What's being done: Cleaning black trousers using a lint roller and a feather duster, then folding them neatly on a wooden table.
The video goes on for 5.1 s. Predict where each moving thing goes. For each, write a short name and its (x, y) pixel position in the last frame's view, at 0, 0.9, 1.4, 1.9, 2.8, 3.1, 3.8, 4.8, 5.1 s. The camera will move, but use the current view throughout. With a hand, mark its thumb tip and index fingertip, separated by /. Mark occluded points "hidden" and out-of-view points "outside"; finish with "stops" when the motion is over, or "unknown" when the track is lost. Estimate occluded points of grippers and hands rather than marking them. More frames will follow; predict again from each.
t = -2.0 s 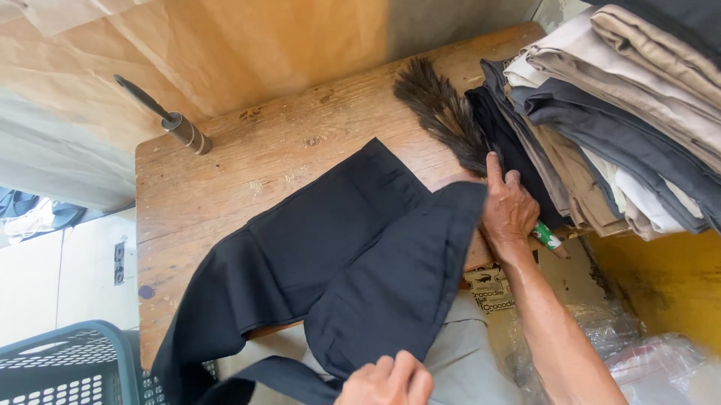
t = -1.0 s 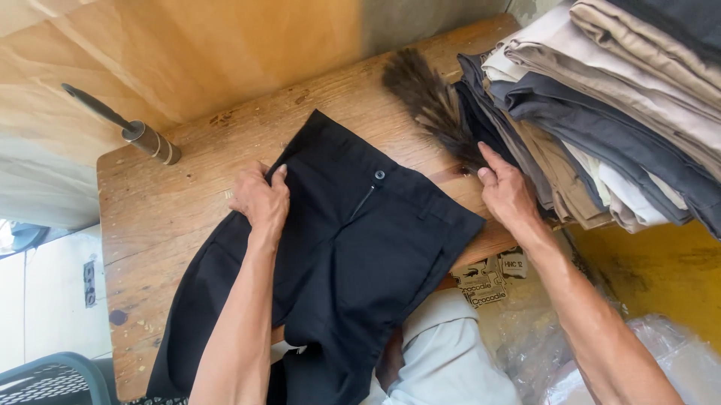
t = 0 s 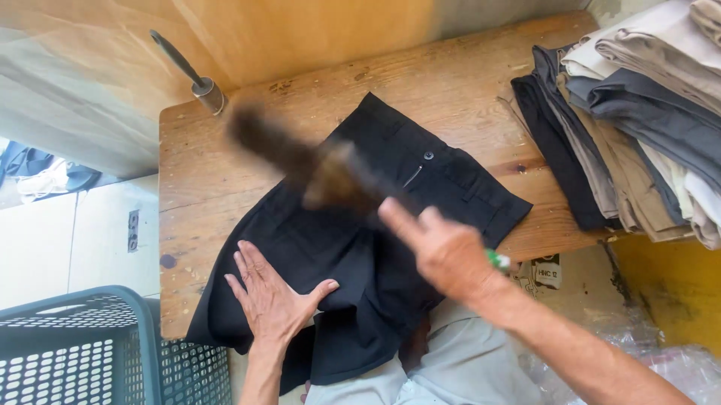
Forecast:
black trousers: (355, 242) (351, 231) (344, 227) (360, 214) (379, 175) (384, 156) (367, 172) (381, 177) (379, 174)
brown feather duster with green handle: (349, 186) (441, 204) (404, 216) (424, 288) (465, 126) (426, 275) (430, 122) (449, 110) (444, 115)
left hand: (335, 282)/(259, 246) (284, 237)/(251, 217) (283, 239)/(265, 211) (310, 232)/(294, 202) (382, 137)/(369, 116) (328, 111)/(349, 104) (350, 221)/(339, 217) (326, 272)/(315, 282) (329, 270)/(324, 281)
right hand: (428, 230)/(397, 199) (498, 277)/(471, 236) (474, 268)/(443, 235) (520, 323)/(484, 285) (504, 176)/(491, 145) (508, 277)/(470, 269) (437, 156)/(463, 131) (463, 135)/(487, 114) (479, 151)/(471, 123)

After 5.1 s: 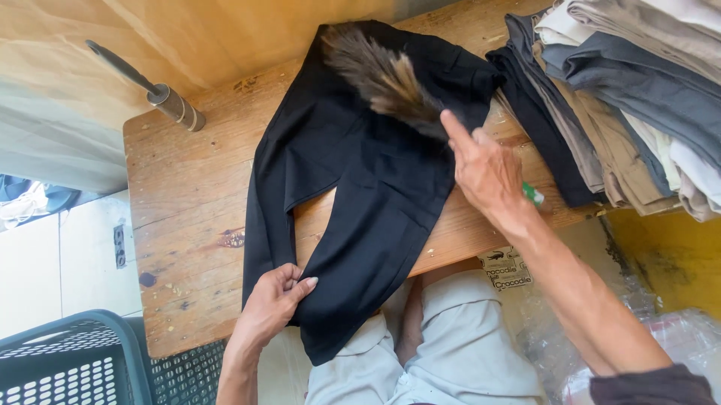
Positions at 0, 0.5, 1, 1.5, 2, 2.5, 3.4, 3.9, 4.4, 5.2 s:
black trousers: (355, 174) (354, 178) (348, 181) (349, 189) (348, 188) (346, 189) (344, 180) (351, 186) stops
brown feather duster with green handle: (415, 107) (485, 173) (418, 149) (401, 165) (398, 164) (394, 168) (299, 255) (363, 134) (367, 130) (371, 128)
left hand: (312, 280)/(309, 291) (312, 302)/(306, 303) (309, 302)/(302, 302) (240, 283)/(229, 263) (221, 266)/(201, 258) (195, 274)/(183, 256) (240, 295)/(204, 273) (227, 216)/(209, 219) (266, 132)/(243, 126) (240, 129)/(233, 131)
right hand: (455, 141)/(444, 113) (524, 242)/(506, 206) (481, 206)/(461, 166) (453, 209)/(434, 170) (451, 206)/(428, 171) (444, 205)/(423, 175) (371, 248)/(333, 227) (414, 161)/(393, 133) (412, 157)/(394, 130) (415, 158)/(401, 132)

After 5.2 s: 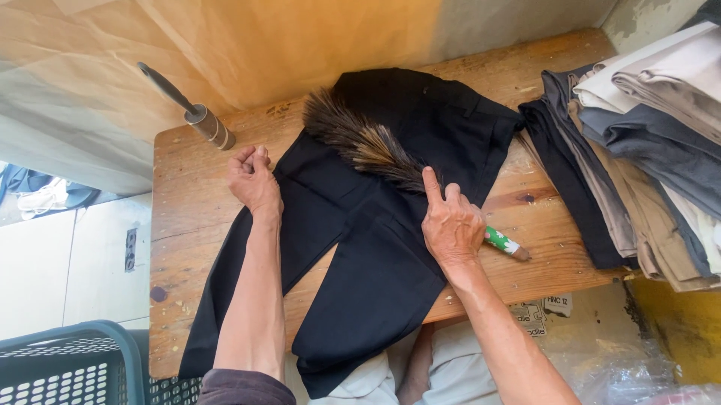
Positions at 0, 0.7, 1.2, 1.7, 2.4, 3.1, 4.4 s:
black trousers: (360, 214) (356, 224) (356, 224) (362, 229) (372, 218) (370, 206) (376, 191)
brown feather duster with green handle: (397, 163) (393, 172) (391, 174) (393, 171) (468, 163) (493, 138) (447, 114)
left hand: (263, 149)/(255, 150) (288, 371)/(269, 357) outside (337, 300)/(315, 281) (387, 185)/(368, 165) (378, 185)/(365, 172) (359, 248)/(354, 231)
right hand: (439, 197)/(427, 170) (438, 204)/(430, 175) (434, 207)/(427, 180) (431, 201)/(426, 175) (507, 208)/(509, 177) (443, 183)/(470, 176) (444, 163)/(453, 156)

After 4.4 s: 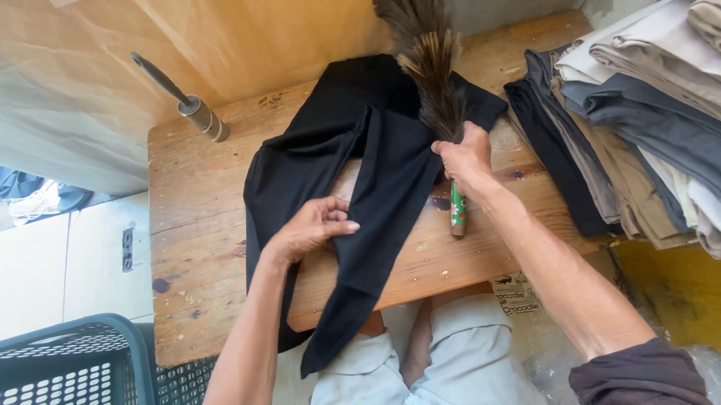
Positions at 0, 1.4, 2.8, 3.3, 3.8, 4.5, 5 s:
black trousers: (372, 174) (405, 199) (388, 205) (390, 190) (366, 209) (361, 209) (365, 216)
brown feather duster with green handle: (437, 96) (354, 115) outside (466, 245) (437, 236) (417, 329) (415, 252)
left hand: (356, 225)/(351, 211) (399, 279)/(404, 267) (329, 264)/(330, 254) (329, 263)/(329, 252) (321, 332)/(326, 316) outside unknown
right hand: (435, 143)/(444, 136) (414, 144)/(416, 136) (521, 400)/(476, 376) (533, 287)/(500, 252) (511, 298)/(482, 266) (491, 336)/(450, 308) (497, 300)/(468, 270)

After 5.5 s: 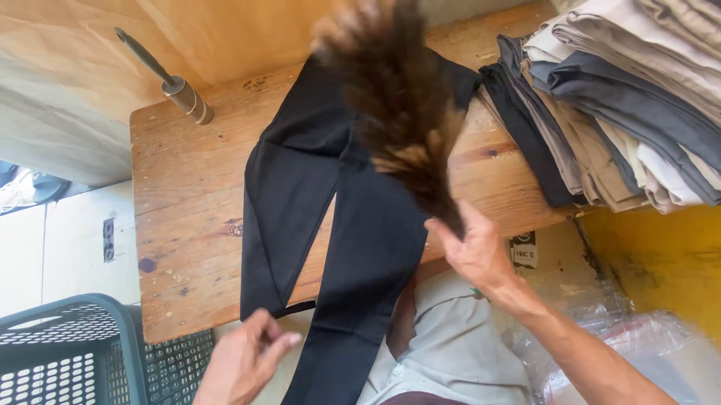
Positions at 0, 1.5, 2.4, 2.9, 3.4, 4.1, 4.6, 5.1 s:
black trousers: (355, 191) (409, 163) (411, 172) stops
brown feather duster with green handle: (417, 152) (415, 77) (415, 72) stops
left hand: (298, 342)/(281, 343) (356, 178)/(345, 176) (400, 116)/(383, 123) stops
right hand: (426, 219)/(433, 204) (439, 121)/(451, 117) (448, 121)/(452, 118) stops

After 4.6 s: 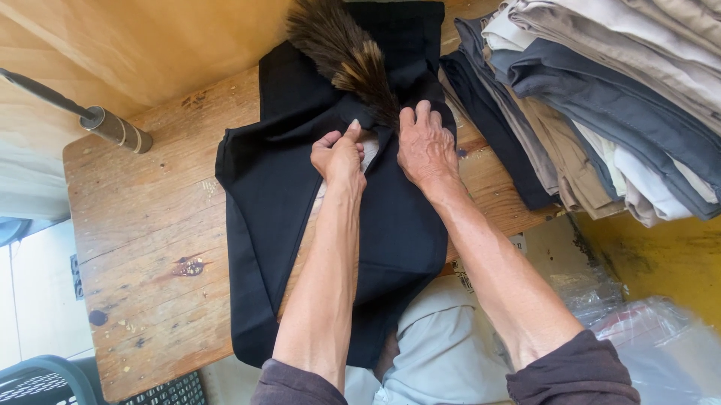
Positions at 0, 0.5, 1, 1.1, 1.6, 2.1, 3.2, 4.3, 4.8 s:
black trousers: (377, 191) (377, 191) (379, 188) (381, 186) (376, 189) (380, 197) (380, 194) (331, 154) (327, 194)
brown feather duster with green handle: (366, 79) (366, 78) (367, 78) (366, 80) (365, 87) (370, 85) (371, 87) (327, 199) (319, 174)
left hand: (354, 125)/(338, 135) (349, 128)/(335, 137) (354, 195)/(346, 187) (356, 249)/(356, 238) outside/(270, 399) (322, 354)/(290, 364) (284, 357)/(271, 358) (243, 396)/(256, 391) (245, 396)/(257, 387)
right hand: (410, 135)/(410, 127) (410, 132)/(410, 127) (408, 133)/(412, 128) (409, 134)/(412, 127) (408, 135)/(409, 127) (412, 139)/(414, 131) (414, 141)/(416, 134) (395, 227)/(388, 220) (377, 218)/(370, 201)

